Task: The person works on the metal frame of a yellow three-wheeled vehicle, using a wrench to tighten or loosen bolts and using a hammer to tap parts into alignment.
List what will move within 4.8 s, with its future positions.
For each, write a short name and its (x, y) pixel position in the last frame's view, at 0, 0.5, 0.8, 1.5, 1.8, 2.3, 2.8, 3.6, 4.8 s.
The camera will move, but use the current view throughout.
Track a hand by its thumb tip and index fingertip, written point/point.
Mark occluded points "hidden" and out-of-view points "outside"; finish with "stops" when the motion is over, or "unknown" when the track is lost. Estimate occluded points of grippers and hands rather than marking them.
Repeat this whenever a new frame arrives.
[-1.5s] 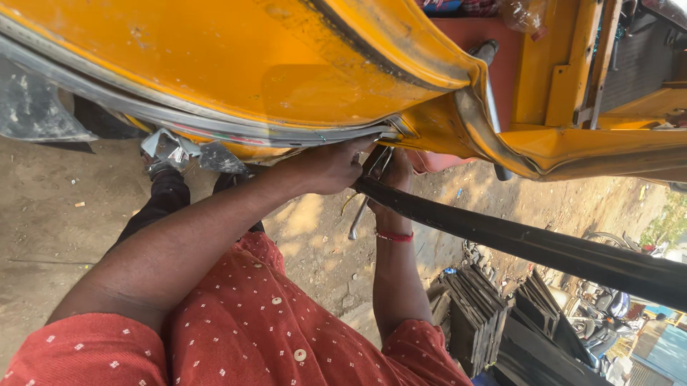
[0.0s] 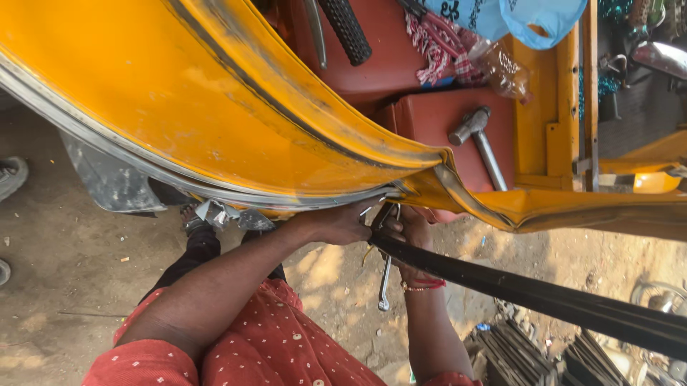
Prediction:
long silver ring spanner: (388, 268) (388, 214) (380, 253) (377, 260) (383, 225) (377, 251) (384, 216) (397, 268) (392, 221)
left hand: (373, 233)/(392, 190) (376, 241)/(396, 190) (368, 238)/(386, 193) (375, 238)/(396, 190) (368, 246)/(394, 193) (375, 239)/(396, 192) (370, 241)/(391, 194) (365, 241)/(391, 193) (373, 228)/(389, 195)
right hand: (404, 197)/(397, 207) (396, 189)/(387, 183) (403, 205)/(392, 205) (404, 200)/(391, 201) (404, 194)/(395, 192) (405, 198)/(396, 197) (415, 202)/(402, 205) (407, 206)/(401, 209) (405, 209)/(398, 203)

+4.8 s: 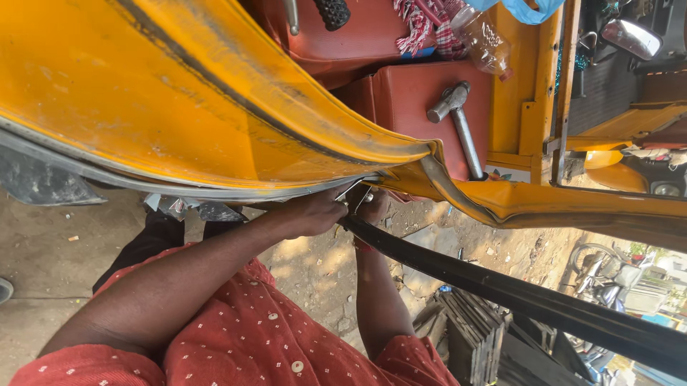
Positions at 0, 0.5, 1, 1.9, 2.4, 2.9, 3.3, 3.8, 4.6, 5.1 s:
long silver ring spanner: (365, 197) (363, 238) (348, 227) (367, 243) (358, 194) (351, 211) (365, 242) (372, 247) (368, 250) (358, 196)
left hand: (347, 208)/(364, 172) (339, 202)/(359, 172) (350, 200)/(364, 176) (343, 214)/(361, 173) (350, 218)/(369, 171) (341, 214)/(358, 177) (340, 216)/(361, 178) (339, 218)/(363, 173) (339, 222)/(362, 173) (344, 220)/(360, 182)
right hand: (378, 185)/(372, 179) (383, 188)/(373, 189) (380, 181)/(364, 180) (382, 184)/(372, 194) (376, 174)/(363, 167) (382, 186)/(372, 184) (384, 183)/(375, 191) (382, 186)/(376, 190) (381, 184)/(369, 190) (466, 216)/(463, 209)

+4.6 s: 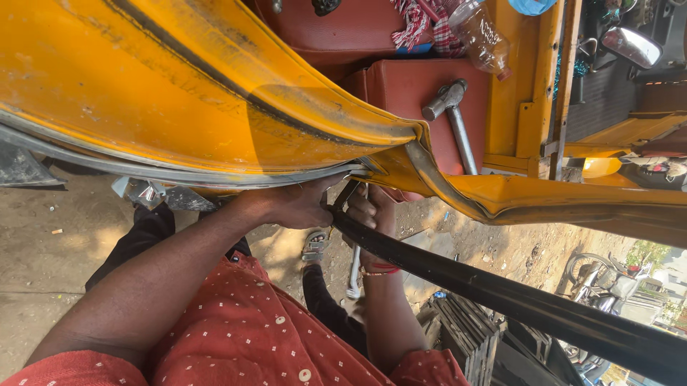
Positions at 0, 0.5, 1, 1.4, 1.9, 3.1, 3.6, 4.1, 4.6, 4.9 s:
long silver ring spanner: (357, 249) (352, 195) (353, 192) (340, 187) (382, 119) (404, 198) (343, 233) (347, 185) (441, 160) (400, 193)
left hand: (327, 217)/(353, 167) (332, 215)/(351, 176) (338, 202)/(347, 176) stops
right hand: (373, 180)/(360, 185) (462, 218)/(460, 212) (470, 211)/(463, 212) (493, 210)/(481, 203) (384, 113)/(377, 108) (485, 202)/(462, 188) (331, 275)/(337, 248) (362, 150)/(345, 143) (499, 165)/(477, 145) (403, 243)/(377, 232)

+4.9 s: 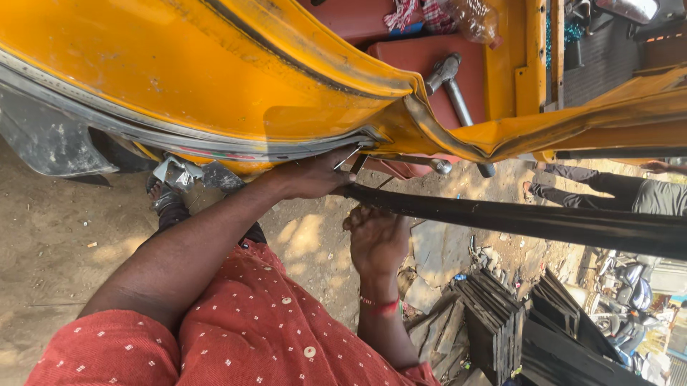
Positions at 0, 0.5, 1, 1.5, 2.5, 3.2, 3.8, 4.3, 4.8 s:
long silver ring spanner: (408, 160) (404, 157) (358, 198) (363, 166) (357, 158) (383, 174) (312, 223) (255, 281) (195, 289)
small open-ended spanner: (347, 158) (345, 157) (343, 162) (321, 181) (193, 224) (374, 212) hidden hidden hidden
ball-peen hammer with black grip: (462, 109) (462, 109) (462, 109) (462, 109) (462, 109) (462, 109) (462, 109) (445, 128) (359, 291)
left hand: (355, 179)/(362, 142) (355, 177)/(362, 139) (353, 178)/(360, 142) (322, 194)/(335, 172) (212, 241)/(206, 240) (406, 224)/(375, 201) (323, 244)/(323, 243) (278, 272)/(275, 286) (217, 290)/(218, 296)
right hand: (415, 206)/(391, 198) (443, 171)/(452, 159) (332, 251)/(342, 249) (365, 143)/(365, 135) (371, 156)/(354, 155) (393, 161)/(379, 177) (388, 192)/(379, 178) (434, 118)/(438, 114) (342, 275)/(347, 250)

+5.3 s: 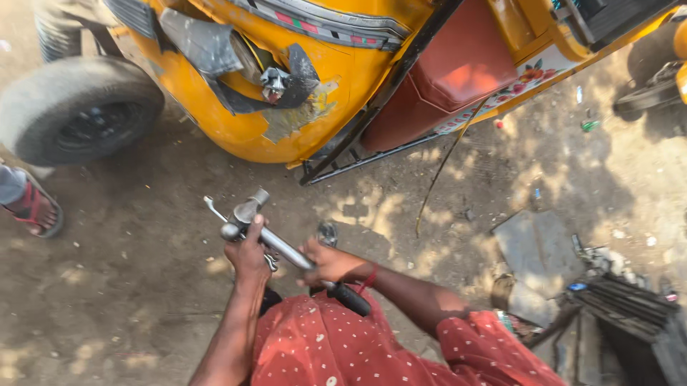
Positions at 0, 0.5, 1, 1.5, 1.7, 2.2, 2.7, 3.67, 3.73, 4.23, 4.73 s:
long silver ring spanner: (236, 229) (256, 235) hidden hidden hidden hidden hidden (2, 174) outside outside outside
ball-peen hammer with black grip: (295, 257) (299, 235) (318, 228) (348, 200) (331, 205) (314, 231) (332, 254) (180, 183) (169, 178) (75, 134) outside
left hand: (260, 218)/(256, 214) (264, 215)/(281, 221) (293, 194)/(298, 201) (335, 176)/(334, 180) (317, 177)/(318, 182) (288, 207)/(287, 210) (308, 222)/(307, 236) (18, 199)/(34, 188) outside outside outside
right hand: (299, 281)/(300, 262) (313, 255)/(312, 249) (324, 241)/(327, 242) (360, 216)/(354, 206) (354, 217)/(352, 215) (331, 238)/(334, 240) (330, 269)/(328, 265) (246, 220)/(250, 225) (225, 204)/(230, 208) (61, 144)/(70, 149) outside

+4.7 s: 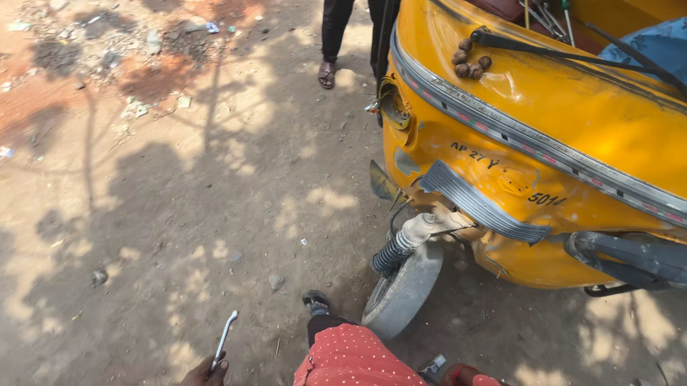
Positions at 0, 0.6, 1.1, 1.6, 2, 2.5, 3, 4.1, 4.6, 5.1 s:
long silver ring spanner: (220, 348) (220, 196) (234, 46) outside outside outside outside (358, 27) (374, 9) outside
small open-ended spanner: hidden hidden hidden outside outside outside outside outside (365, 16) (393, 20)
ball-peen hammer with black grip: (438, 370) (340, 220) (294, 157) (304, 105) (332, 31) outside outside outside stops
left hand: (227, 345)/(225, 339) (220, 203)/(223, 204) (227, 44)/(232, 53) outside outside outside outside outside/(389, 2) (385, 19)/(382, 24) outside/(420, 4)
right hand: (434, 370)/(436, 375) (330, 227)/(332, 230) (290, 149)/(285, 154) (298, 95)/(295, 100) (324, 28)/(324, 35) outside outside (359, 20)/(364, 33) (362, 15)/(363, 18) (385, 15)/(395, 20)

